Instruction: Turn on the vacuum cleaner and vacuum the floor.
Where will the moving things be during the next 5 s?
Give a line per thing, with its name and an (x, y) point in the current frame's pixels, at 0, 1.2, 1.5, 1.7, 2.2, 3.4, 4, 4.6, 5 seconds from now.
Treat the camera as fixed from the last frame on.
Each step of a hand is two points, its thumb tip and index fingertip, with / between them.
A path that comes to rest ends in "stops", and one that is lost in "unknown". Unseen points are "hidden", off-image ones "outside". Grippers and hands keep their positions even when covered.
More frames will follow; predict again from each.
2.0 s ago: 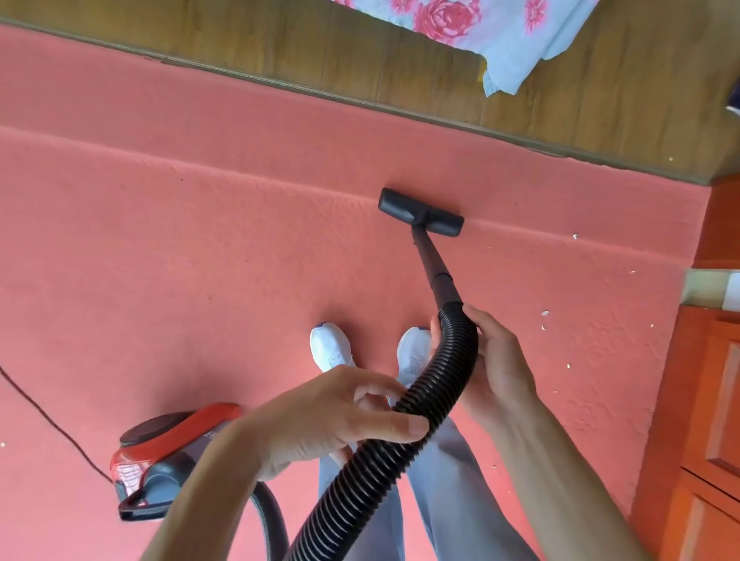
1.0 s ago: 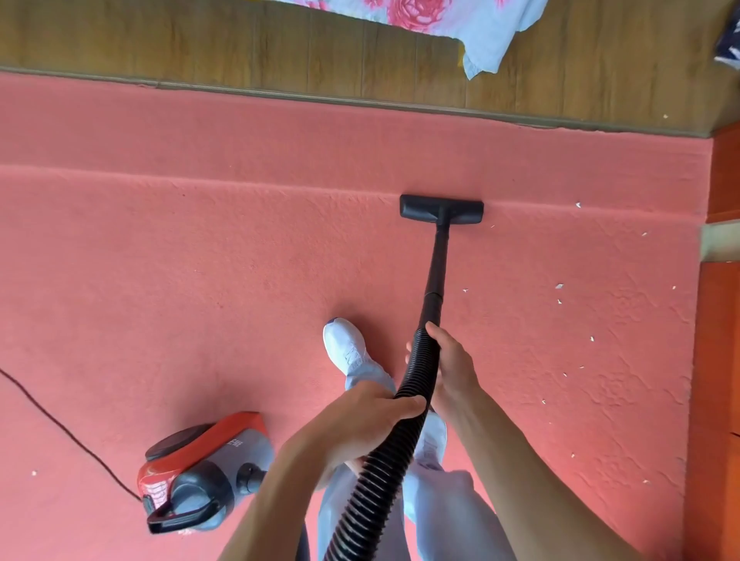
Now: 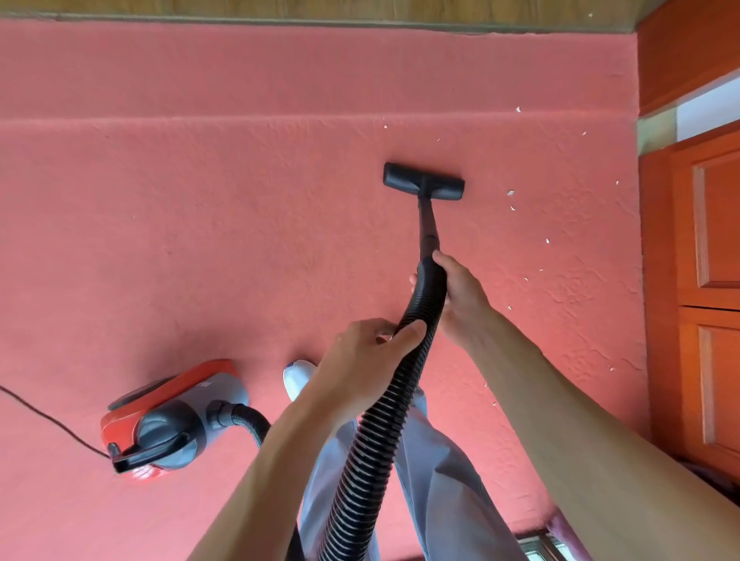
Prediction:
vacuum cleaner with black hose and floor nozzle: (429, 289) (445, 221) (455, 229) (450, 238) (389, 222) (427, 242) (436, 239) (460, 247) (526, 309)
left hand: (423, 321)/(420, 345) (449, 248)/(449, 278) (468, 261)/(463, 289) (458, 269)/(459, 300) (402, 259)/(411, 283) (418, 269)/(427, 307) (430, 274)/(440, 307) (441, 271)/(438, 310) (517, 343)/(488, 367)
right hand: (426, 254)/(419, 266) (440, 194)/(435, 207) (441, 200)/(439, 215) (434, 205)/(430, 220) (375, 194)/(379, 212) (417, 204)/(411, 221) (424, 208)/(418, 223) (450, 215)/(441, 224) (520, 285)/(501, 292)

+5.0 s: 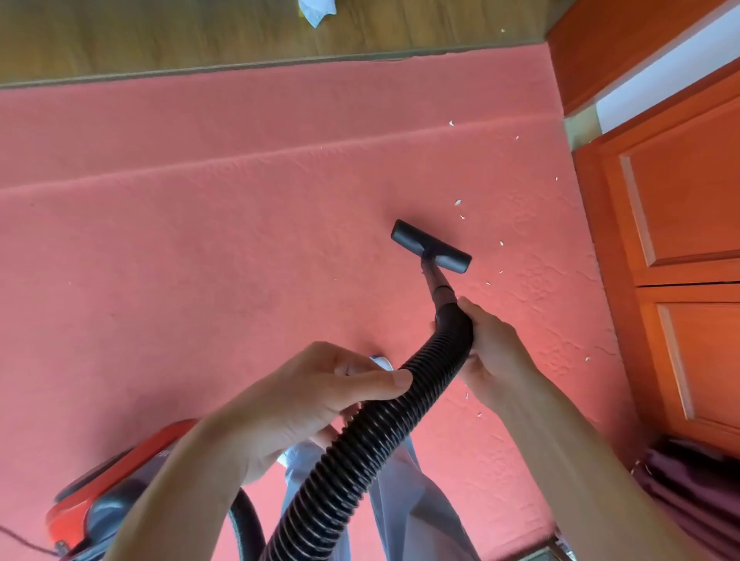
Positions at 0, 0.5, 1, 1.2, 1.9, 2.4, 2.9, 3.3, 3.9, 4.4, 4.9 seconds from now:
vacuum cleaner with black hose and floor nozzle: (453, 331) (474, 273) (479, 278) (483, 256) (479, 206) (493, 185) (453, 188) (479, 231) (590, 405) outside outside
left hand: (425, 380)/(410, 406) (462, 302)/(451, 336) (459, 301)/(446, 331) (481, 287)/(474, 314) (486, 249)/(472, 260) (495, 238)/(474, 243) (453, 214)/(442, 229) (466, 255)/(446, 271) (584, 475)/(565, 477) outside outside
right hand: (455, 303)/(438, 312) (483, 248)/(465, 258) (477, 264)/(455, 271) (479, 241)/(466, 250) (474, 191)/(456, 207) (491, 184)/(475, 188) (452, 176)/(439, 188) (472, 229)/(455, 230) (567, 380)/(537, 375) (588, 560)/(560, 538) outside

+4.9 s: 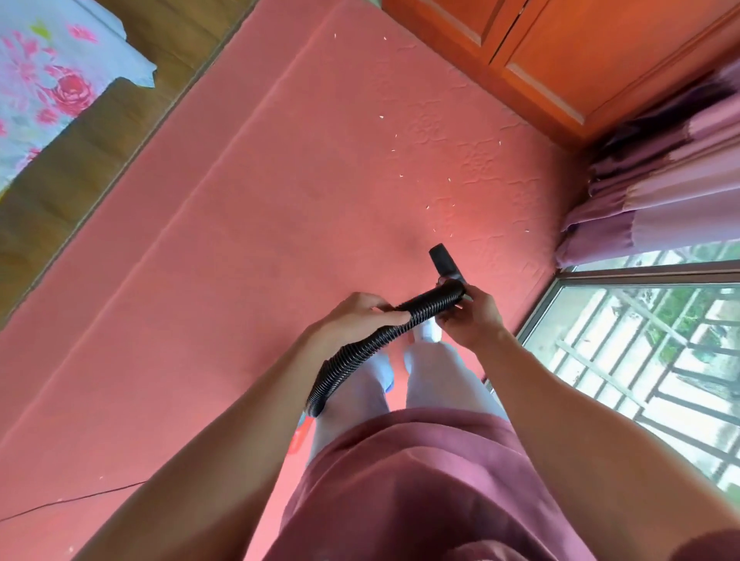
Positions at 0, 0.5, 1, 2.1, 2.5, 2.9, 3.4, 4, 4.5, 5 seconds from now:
vacuum cleaner with black hose and floor nozzle: (437, 300) (478, 340) (476, 346) (456, 329) (453, 301) (457, 300) (468, 278) (473, 229) (489, 215) (535, 241)
left hand: (412, 318)/(401, 322) (473, 371)/(458, 380) (471, 378)/(468, 396) (454, 360)/(451, 372) (455, 329)/(452, 346) (455, 325)/(452, 340) (465, 302)/(459, 320) (467, 247)/(465, 264) (486, 235)/(485, 250) (522, 265)/(515, 271)
right hand: (454, 287)/(445, 287) (483, 315)/(477, 318) (469, 325)/(466, 330) (454, 312)/(448, 319) (451, 282)/(447, 289) (456, 284)/(452, 291) (466, 263)/(461, 268) (474, 217)/(465, 229) (486, 207)/(477, 215) (534, 235)/(524, 238)

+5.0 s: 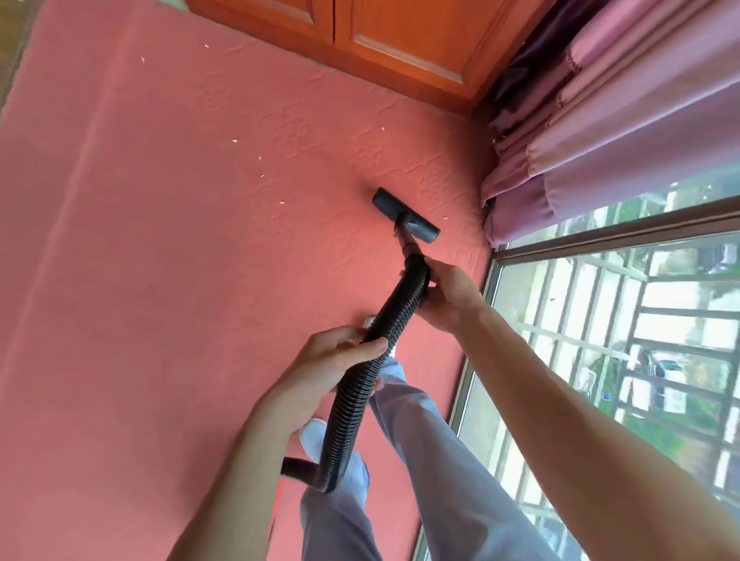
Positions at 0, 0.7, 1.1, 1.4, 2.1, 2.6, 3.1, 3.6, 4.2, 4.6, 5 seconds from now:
vacuum cleaner with black hose and floor nozzle: (412, 282) (431, 287) (351, 386) (211, 519) (269, 441) (123, 281) (78, 255) (194, 272) (251, 287) (243, 276) (229, 270)
left hand: (388, 343)/(387, 347) (418, 327)/(414, 343) (327, 511)/(329, 523) outside outside outside outside/(93, 438) (133, 339)/(193, 379) (225, 328)/(245, 362) (210, 313)/(227, 343) (165, 306)/(184, 333)
right hand: (417, 263)/(407, 269) (437, 262)/(434, 267) (351, 330)/(349, 347) (245, 392)/(222, 451) (276, 348)/(289, 362) (120, 206)/(156, 242) (90, 214)/(133, 235) (208, 252)/(219, 261) (259, 271)/(265, 279) (255, 258)/(259, 267) (260, 259)/(257, 266)

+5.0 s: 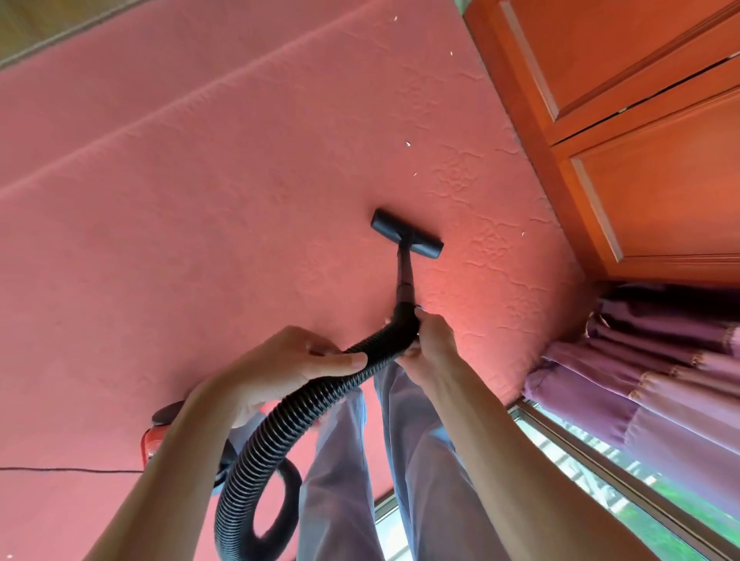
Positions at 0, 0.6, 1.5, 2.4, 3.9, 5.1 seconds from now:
vacuum cleaner with black hose and floor nozzle: (401, 330) (429, 331) (450, 282) (461, 259) outside outside
left hand: (371, 364)/(352, 385) (401, 378)/(389, 383) (458, 341)/(442, 346) (463, 315)/(450, 328) (385, 18)/(381, 39) outside/(305, 34)
right hand: (409, 316)/(400, 317) (435, 322)/(420, 319) (448, 263)/(435, 274) (457, 244)/(442, 257) outside/(391, 15) outside/(264, 9)

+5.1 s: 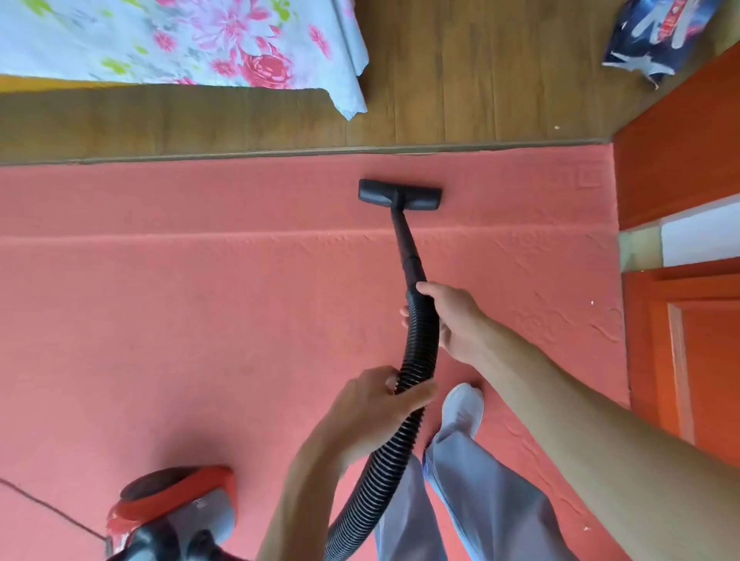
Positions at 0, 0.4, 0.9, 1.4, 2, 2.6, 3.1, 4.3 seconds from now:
vacuum cleaner with black hose and floor nozzle: (423, 319) (420, 368) (549, 423) (560, 403) (555, 447) (583, 490) outside outside
left hand: (436, 380)/(416, 400) (417, 451)/(405, 457) (499, 535)/(486, 494) (517, 469)/(526, 454) (510, 533)/(522, 511) (526, 558)/(535, 537) outside outside
right hand: (413, 285)/(406, 298) (418, 338)/(408, 351) (542, 385)/(532, 388) (567, 373)/(554, 375) (560, 420)/(540, 412) (597, 454)/(572, 442) outside outside

